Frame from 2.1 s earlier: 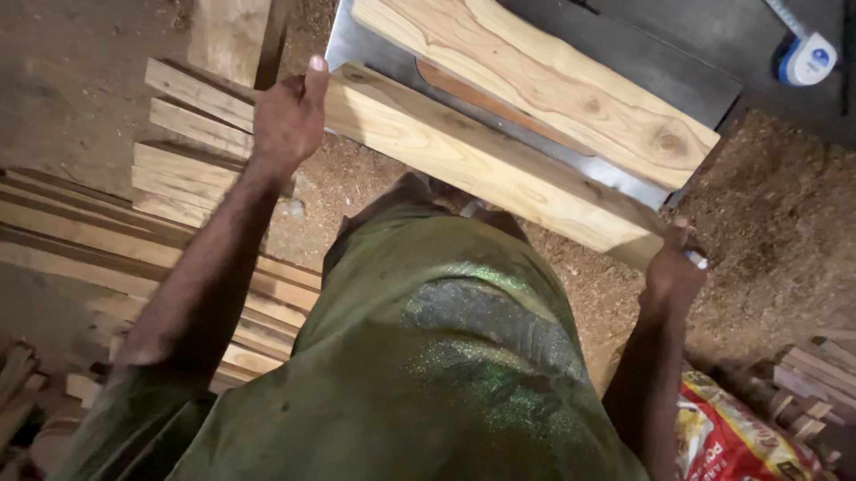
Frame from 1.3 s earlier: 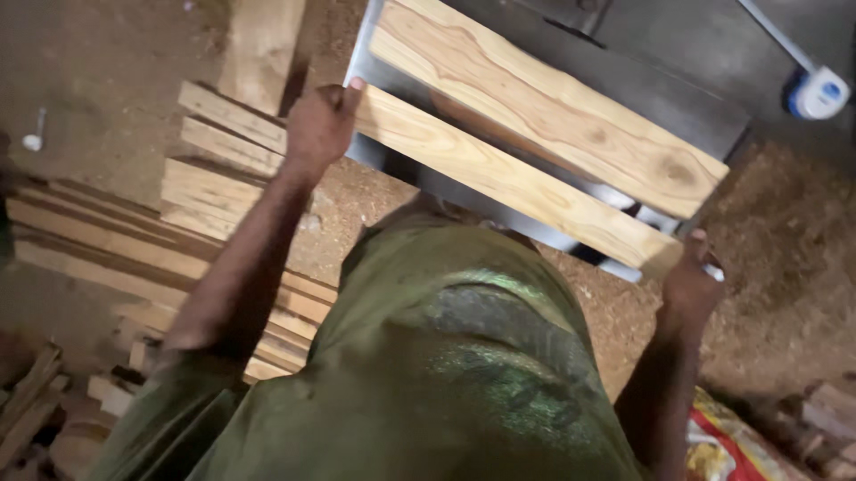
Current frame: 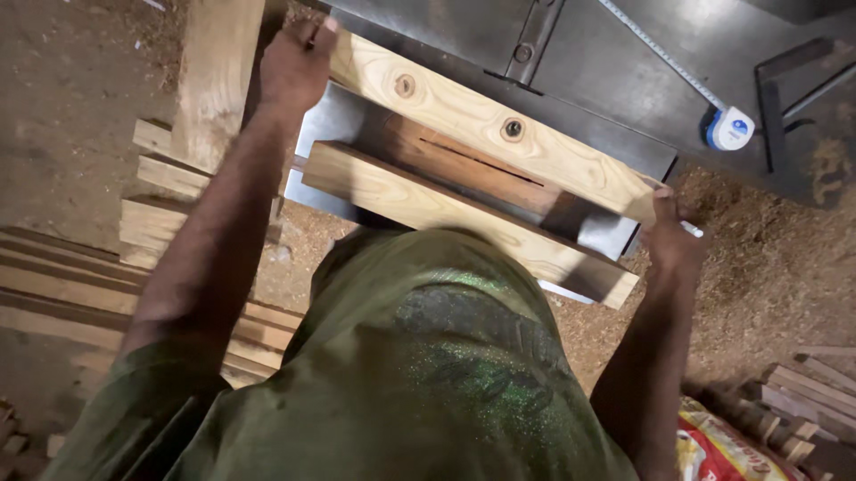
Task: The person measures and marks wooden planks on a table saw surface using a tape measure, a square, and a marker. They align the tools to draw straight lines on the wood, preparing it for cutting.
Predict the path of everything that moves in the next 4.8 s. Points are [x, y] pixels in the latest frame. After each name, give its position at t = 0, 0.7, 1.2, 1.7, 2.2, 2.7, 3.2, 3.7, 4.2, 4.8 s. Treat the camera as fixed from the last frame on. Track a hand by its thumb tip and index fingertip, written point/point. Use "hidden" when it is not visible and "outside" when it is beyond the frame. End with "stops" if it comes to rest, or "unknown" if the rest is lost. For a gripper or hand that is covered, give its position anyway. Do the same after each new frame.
pale wooden plank with wavy grain: [465, 223] [465, 223] [465, 223] [465, 223] [478, 203] [474, 191] [477, 200] [475, 191] [478, 198] [474, 192]
pale wooden plank with round knots: [492, 123] [501, 139] [498, 139] [500, 132] [500, 115] stops
blue and white marker pen: [690, 228] [733, 252] [669, 242] [674, 232] [670, 304] [665, 280] [667, 276] [684, 253] stops
left hand: [336, 21]/[322, 28] [343, 115]/[349, 38] [344, 112]/[337, 41] [361, 102]/[363, 58] [319, 117]/[330, 106] [340, 123]/[329, 115] [347, 133]/[337, 157] [332, 117]/[347, 130] [331, 110]/[345, 144] [328, 109]/[338, 142]
right hand: [669, 188]/[698, 221] [665, 230]/[678, 203] [617, 230]/[661, 192] [617, 218]/[649, 187] [653, 265]/[636, 262] [647, 246]/[634, 250] [645, 240]/[645, 246] [657, 218]/[652, 232] [661, 222]/[660, 227] [665, 218]/[666, 227]

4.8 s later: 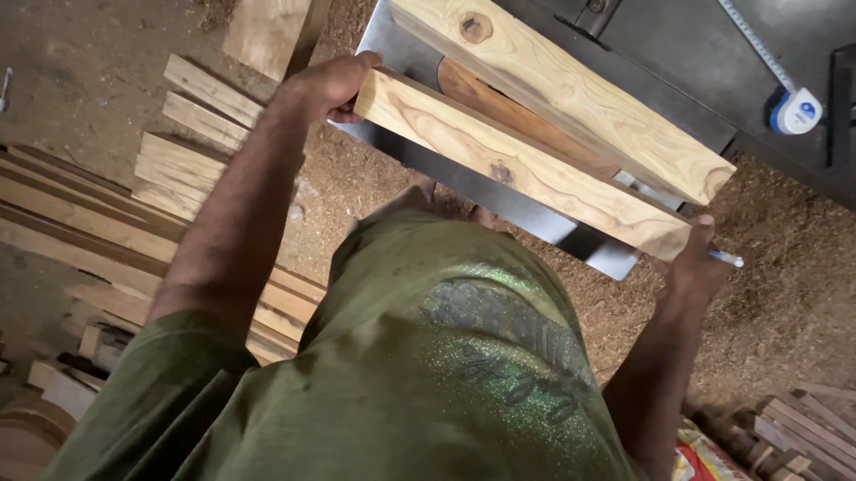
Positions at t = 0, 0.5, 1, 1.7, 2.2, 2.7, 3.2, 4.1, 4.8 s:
pale wooden plank with wavy grain: [519, 164] [523, 165] [532, 155] [531, 136] [533, 137] [528, 142] [515, 148] [518, 161] [524, 153]
blue and white marker pen: [724, 258] [725, 261] [698, 278] [704, 242] [705, 262] [708, 300] [697, 302] [698, 290] [714, 280]
left hand: [377, 57]/[381, 95] [380, 55]/[383, 92] [377, 64]/[371, 66] [391, 31]/[374, 57] [393, 31]/[375, 55] [385, 42]/[376, 47] [370, 60]/[375, 68] [345, 76]/[361, 81] [367, 81]/[371, 76]
right hand: [706, 220]/[702, 230] [709, 221]/[701, 231] [693, 231]/[684, 240] [693, 206]/[694, 222] [702, 222]/[690, 233] [689, 254]/[680, 245] [671, 257]/[670, 246] [663, 252]/[670, 247] [673, 237]/[676, 236]

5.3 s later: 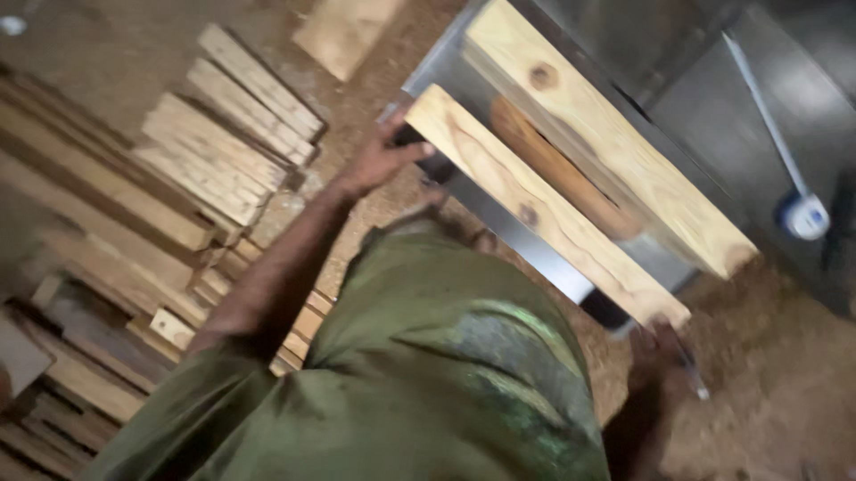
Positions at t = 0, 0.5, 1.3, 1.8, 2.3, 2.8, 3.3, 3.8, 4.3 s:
pale wooden plank with wavy grain: [546, 207] [544, 207] [537, 210] [542, 252] stops
pale wooden plank with round knots: [602, 138] [602, 138] [602, 138] [602, 138] [597, 176] [571, 168] [584, 177] [588, 174] [588, 183]
blue and white marker pen: [691, 369] [678, 362] [601, 271] [752, 326] [734, 343] [696, 333] [700, 332] [711, 329] [701, 325]
left hand: [434, 149]/[431, 104] [437, 143]/[431, 107] [436, 147]/[427, 118] [437, 75]/[423, 47] [492, 25]/[484, 38] [440, 62]/[434, 50] [433, 72]/[439, 69] [449, 79]/[443, 67] [455, 89]/[460, 63]
right hand: [660, 332]/[667, 330] [660, 327]/[668, 324] [580, 227]/[587, 218] [762, 289]/[769, 288] [712, 300]/[728, 291] [668, 314]/[703, 302] [667, 306]/[701, 298] [689, 299]/[706, 298] [683, 291]/[694, 305]

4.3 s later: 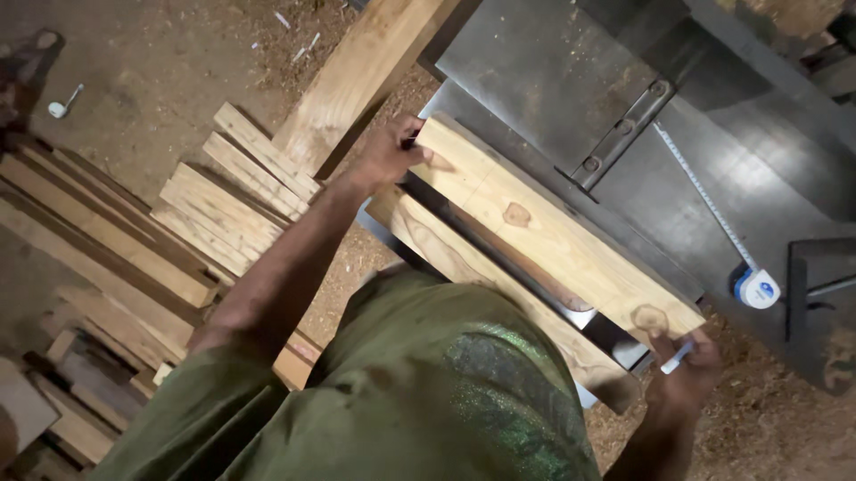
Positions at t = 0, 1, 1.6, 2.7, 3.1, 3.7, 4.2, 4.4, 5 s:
pale wooden plank with round knots: [551, 227] [559, 240] [565, 240] [584, 234] stops
blue and white tape measure: [757, 289] [757, 289] [757, 289] [764, 328] [565, 289] [501, 212] [424, 151] [426, 152] [414, 146]
blue and white marker pen: [677, 357] [654, 379] [656, 379] [768, 341] [603, 337] [683, 419] [686, 417] [691, 413] [692, 428]
left hand: [430, 155]/[432, 134] [428, 175]/[432, 158] [429, 168]/[430, 150] [491, 220]/[500, 202] [581, 313]/[586, 272] [515, 219]/[512, 213] [443, 161]/[439, 153] [441, 160]/[438, 151] [433, 157]/[428, 146]
right hand: [655, 324]/[668, 338] [636, 352]/[665, 342] [641, 350]/[671, 342] [789, 322]/[792, 322] [584, 281]/[576, 277] [673, 366]/[674, 362] [675, 360]/[674, 354] [677, 356]/[678, 351] [698, 388]/[692, 379]

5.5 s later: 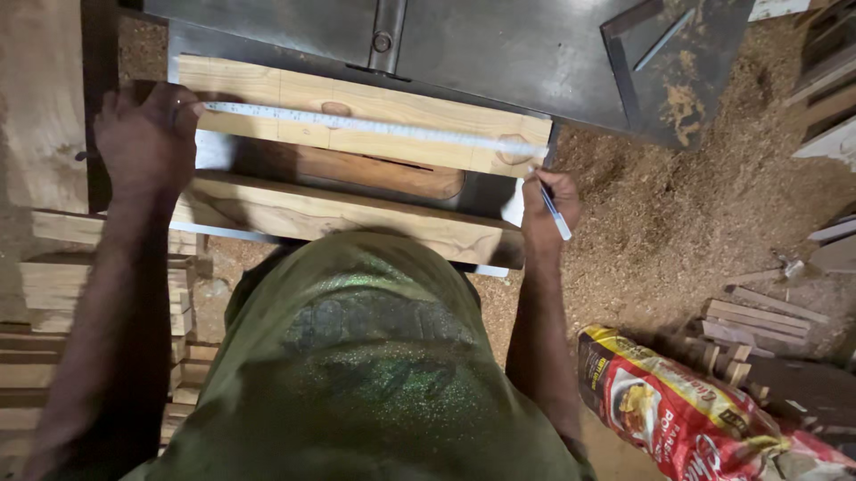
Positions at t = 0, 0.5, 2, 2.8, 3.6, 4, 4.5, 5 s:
pale wooden plank with wavy grain: [348, 216] [348, 216] [348, 216] [348, 216] [348, 216] [348, 216] [348, 216] [326, 204]
blue and white tape measure: [177, 110] [200, 118] [166, 131] [295, 148] [580, 173] [582, 78] [570, 52] [570, 52]
blue and white marker pen: [552, 210] [551, 205] [581, 200] [515, 222] [595, 215] [585, 100] [602, 125] [555, 259]
left hand: [194, 111]/[183, 101] [217, 109]/[216, 106] [185, 119]/[190, 119] [288, 114]/[306, 125] [254, 103]/[232, 67] [115, 144]/[88, 126] [144, 178]/[108, 170] [164, 180]/[172, 168]
right hand: [532, 176]/[537, 175] [532, 175]/[534, 176] [565, 165]/[567, 168] [504, 178]/[487, 163] [612, 166]/[593, 162] [572, 99]/[594, 72] [585, 96]/[593, 85] [521, 229]/[513, 221]

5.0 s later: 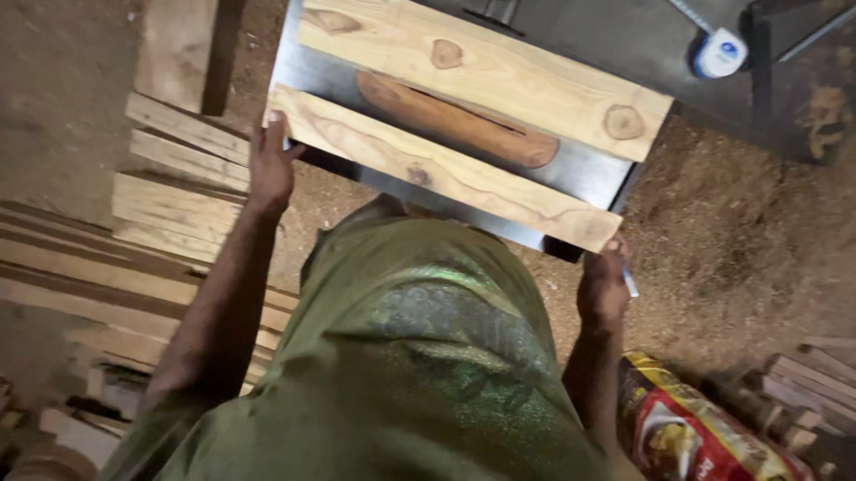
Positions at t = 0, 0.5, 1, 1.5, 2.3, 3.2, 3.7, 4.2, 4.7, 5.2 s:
pale wooden plank with wavy grain: [444, 170] [441, 163] [440, 152] [440, 158] [438, 155] [439, 172] [437, 189] [459, 177] [493, 95] [514, 26]
blue and white marker pen: [629, 279] [639, 268] [639, 258] [639, 252] [635, 249] [643, 287] [624, 279] [685, 299] [736, 226] [747, 152]
left hand: [269, 117]/[274, 108] [277, 93]/[278, 94] [283, 88]/[274, 89] [281, 85]/[279, 99] [281, 83]/[282, 100] [277, 121]/[283, 122] [290, 138]/[279, 135] [302, 157]/[299, 90] [326, 88]/[316, 8] [343, 5]/outside
right hand: [600, 241]/[590, 231] [628, 232]/[616, 225] [630, 224]/[620, 220] [634, 219]/[617, 220] [633, 214]/[613, 212] [622, 235]/[615, 232] [592, 245]/[594, 240] [696, 265]/[680, 250] [746, 181]/[722, 144] [771, 104]/[736, 71]

